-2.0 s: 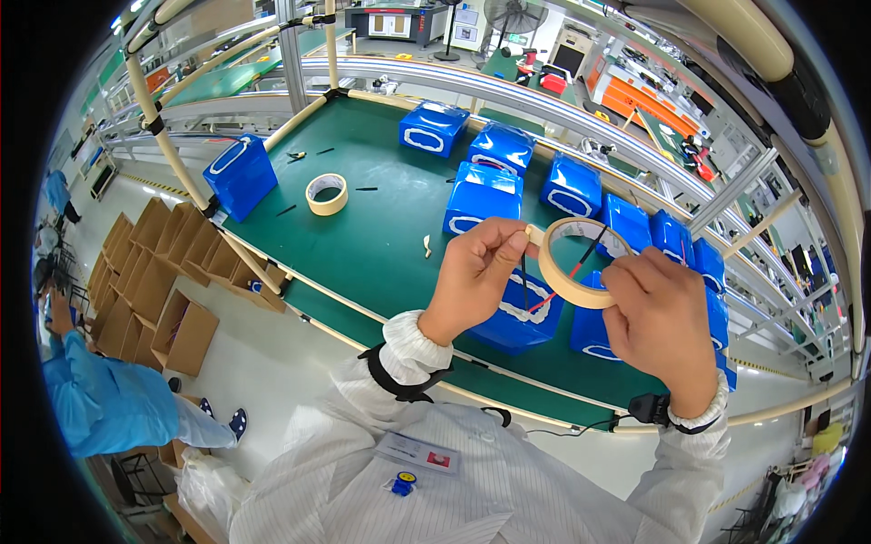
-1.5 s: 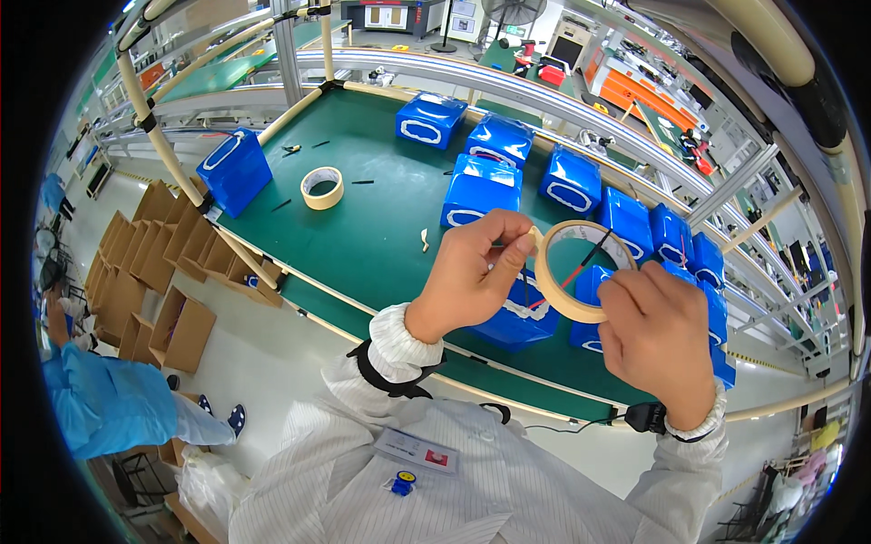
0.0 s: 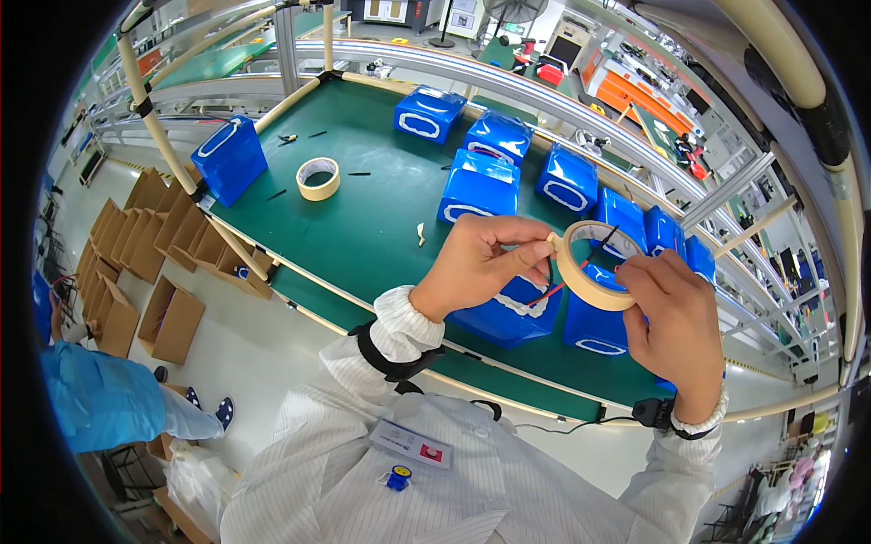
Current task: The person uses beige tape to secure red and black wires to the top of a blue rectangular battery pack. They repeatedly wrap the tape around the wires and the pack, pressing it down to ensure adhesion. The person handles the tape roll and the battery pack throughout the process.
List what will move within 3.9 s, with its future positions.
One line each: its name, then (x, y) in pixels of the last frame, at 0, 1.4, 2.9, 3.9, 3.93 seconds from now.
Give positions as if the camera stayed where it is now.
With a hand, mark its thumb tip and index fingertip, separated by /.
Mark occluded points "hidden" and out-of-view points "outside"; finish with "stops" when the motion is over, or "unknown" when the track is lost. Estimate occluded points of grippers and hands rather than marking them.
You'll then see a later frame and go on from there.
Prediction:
beige masking tape roll: (600, 265) (620, 275) (588, 332) (632, 313) (633, 312)
left hand: (543, 249)/(555, 242) (557, 256)/(564, 248) (541, 282)/(545, 273) (593, 276)/(606, 269) (594, 277)/(606, 269)
right hand: (634, 301)/(629, 281) (650, 313)/(649, 305) (622, 371)/(622, 359) (636, 367)/(653, 321) (636, 365)/(657, 316)

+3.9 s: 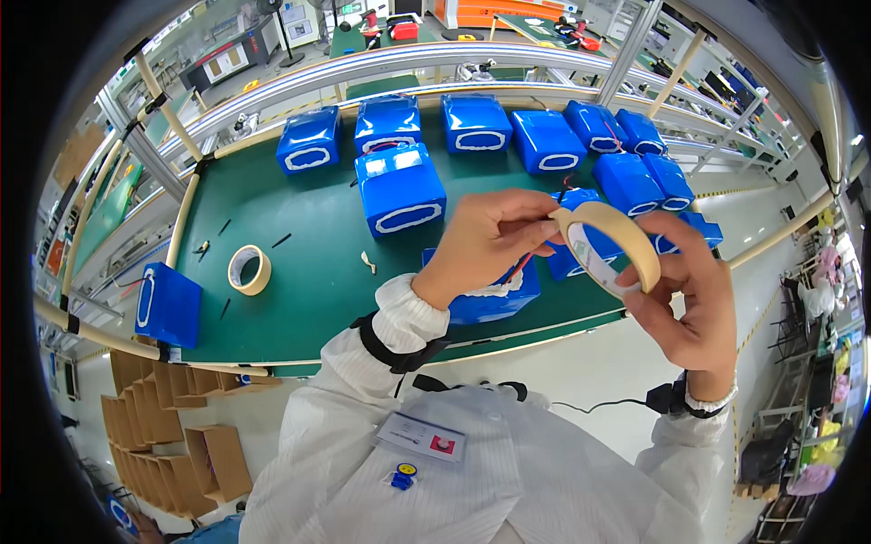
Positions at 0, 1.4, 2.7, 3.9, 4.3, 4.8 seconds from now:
beige masking tape roll: (610, 248) (557, 172) (526, 267) (487, 191) (529, 175) (548, 183)
left hand: (552, 226)/(560, 209) (507, 241)/(509, 236) (521, 226)/(515, 197) (516, 247)/(528, 245) (506, 226)/(511, 220) (503, 220)/(505, 200)
right hand: (637, 296)/(636, 242) (584, 146)/(593, 136) (543, 319)/(539, 298) (539, 238)/(502, 211) (568, 216)/(548, 197) (560, 236)/(553, 218)

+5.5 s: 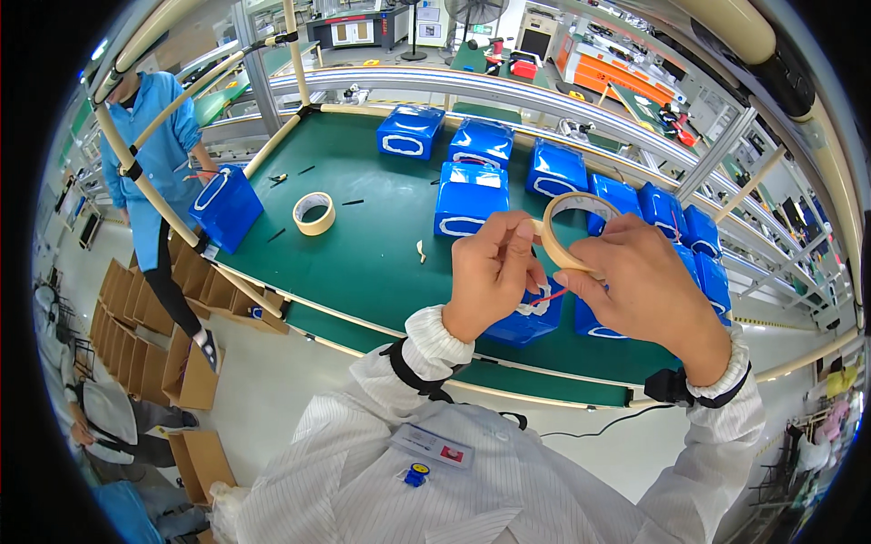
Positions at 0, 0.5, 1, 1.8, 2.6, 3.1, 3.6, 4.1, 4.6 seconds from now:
beige masking tape roll: (582, 234) (586, 243) (599, 247) (611, 266) (615, 257) (600, 266) (585, 290) (594, 315) (569, 307)
left hand: (531, 227)/(535, 226) (526, 227)/(527, 218) (542, 250)/(544, 230) (556, 259)/(562, 241) (563, 252)/(568, 241) (554, 242)/(560, 233) (558, 261)/(559, 252) (554, 287)/(566, 270) (553, 276)/(558, 265)
right hand: (571, 279)/(582, 271) (566, 295)/(577, 282) (578, 302)/(587, 285) (585, 321)/(596, 303) (591, 309)/(604, 296) (576, 316)/(594, 304) (600, 284)/(597, 250) (590, 297)/(587, 277) (576, 292)/(578, 268)

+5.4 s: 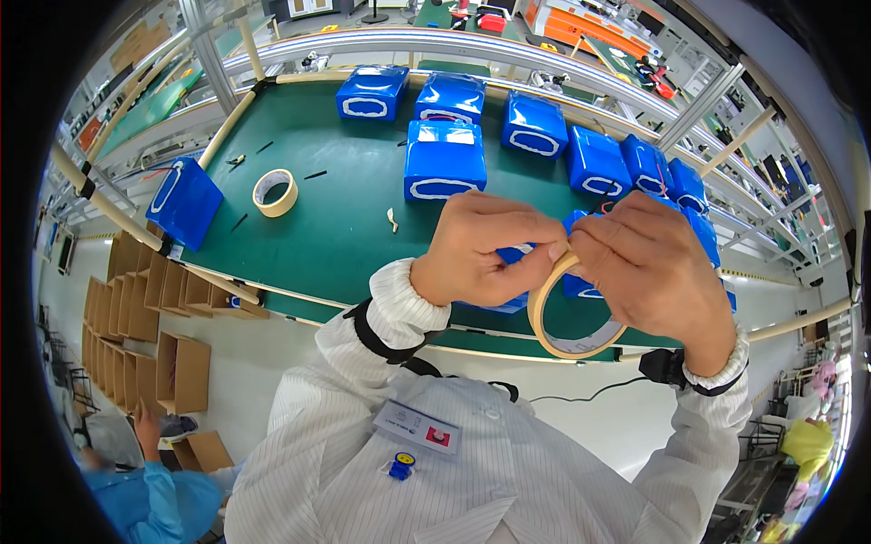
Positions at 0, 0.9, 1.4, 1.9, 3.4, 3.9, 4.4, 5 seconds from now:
beige masking tape roll: (577, 303) (654, 307) (563, 276) (545, 215) (529, 225) stops
blue battery pack with red and black wires: (506, 280) (506, 280) (506, 280) (506, 280) (506, 280) (506, 280) (486, 265) (449, 254)
left hand: (552, 252)/(559, 243) (520, 251)/(527, 239) (520, 269)/(520, 240) (520, 259)/(511, 230) (522, 195)/(529, 187) (492, 219)/(490, 180) (464, 306)/(463, 198) (436, 295)/(402, 199)
right hand: (589, 276)/(589, 245) (658, 285)/(661, 284) (573, 259)/(580, 257) (551, 200)/(556, 194) (524, 238)/(531, 231) (557, 277)/(571, 254) (509, 320)/(529, 250) (491, 291)/(480, 229)

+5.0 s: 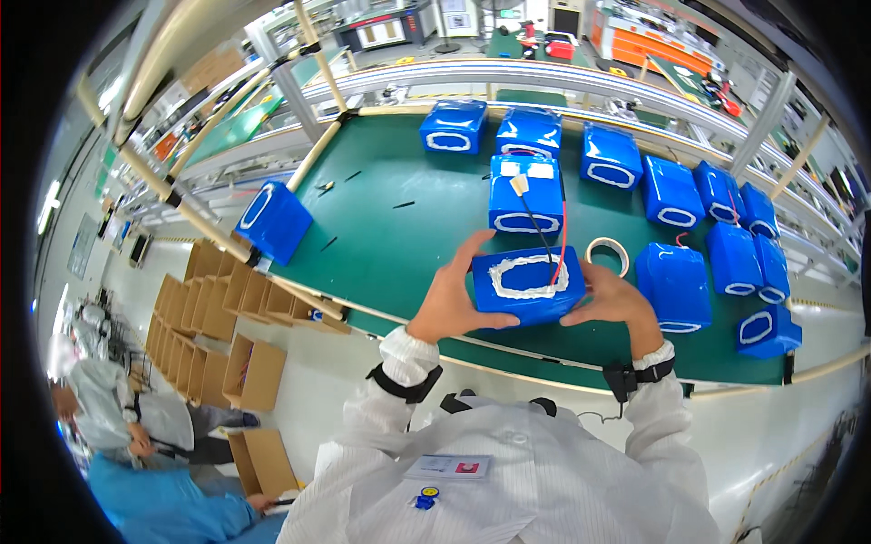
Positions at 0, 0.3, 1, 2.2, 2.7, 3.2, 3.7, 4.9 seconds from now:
beige masking tape roll: (607, 257) (607, 257) (607, 257) (607, 257) (607, 257) (607, 257) (607, 257) (613, 319)
small black wire sleeve: (562, 186) (562, 186) (630, 233) (628, 249) (503, 249) (442, 250) (407, 251) (414, 251)
left hand: (514, 322)/(484, 231) (509, 320)/(484, 235) (593, 264)/(596, 247) (607, 276)/(609, 260) (573, 300)/(560, 261) (438, 294)/(437, 286) (409, 257)/(398, 250) (625, 312)/(625, 313)
right hand: (566, 321)/(558, 260) (598, 242)/(588, 209) (615, 252)/(614, 242) (644, 234)/(643, 242) (667, 260)/(659, 256) (548, 337)/(549, 310) (603, 294)/(608, 273) (636, 357)/(624, 320)

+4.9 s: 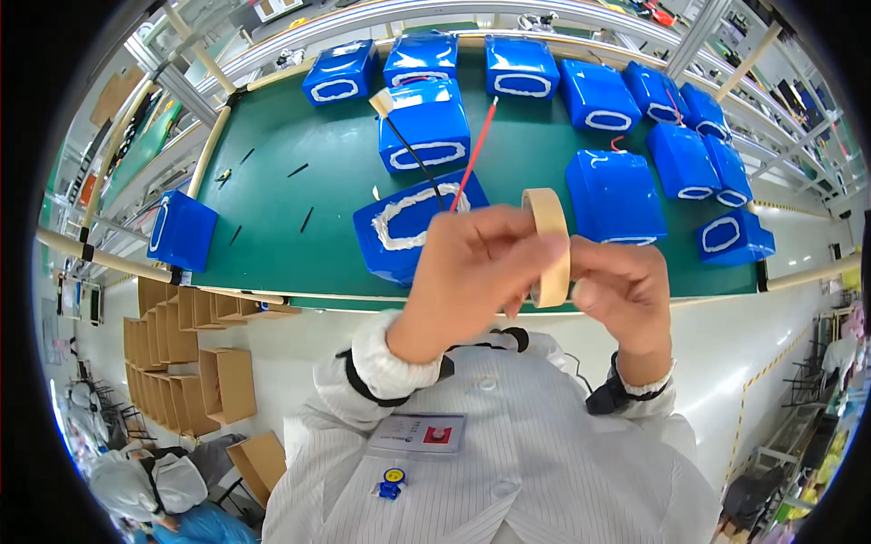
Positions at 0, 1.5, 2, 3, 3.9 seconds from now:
beige masking tape roll: (547, 248) (567, 294) (552, 290) (535, 254) (551, 264)
short piece of beige tape: hidden hidden hidden (476, 248) (536, 253)
left hand: (552, 243)/(554, 242) (513, 313)/(522, 287) (483, 276)/(479, 244) (475, 254)/(464, 244) (527, 247)/(513, 232)
right hand: (576, 300)/(551, 254) (522, 355)/(542, 328) (557, 330)/(564, 303) (508, 316)/(547, 297) (545, 242)/(534, 245)

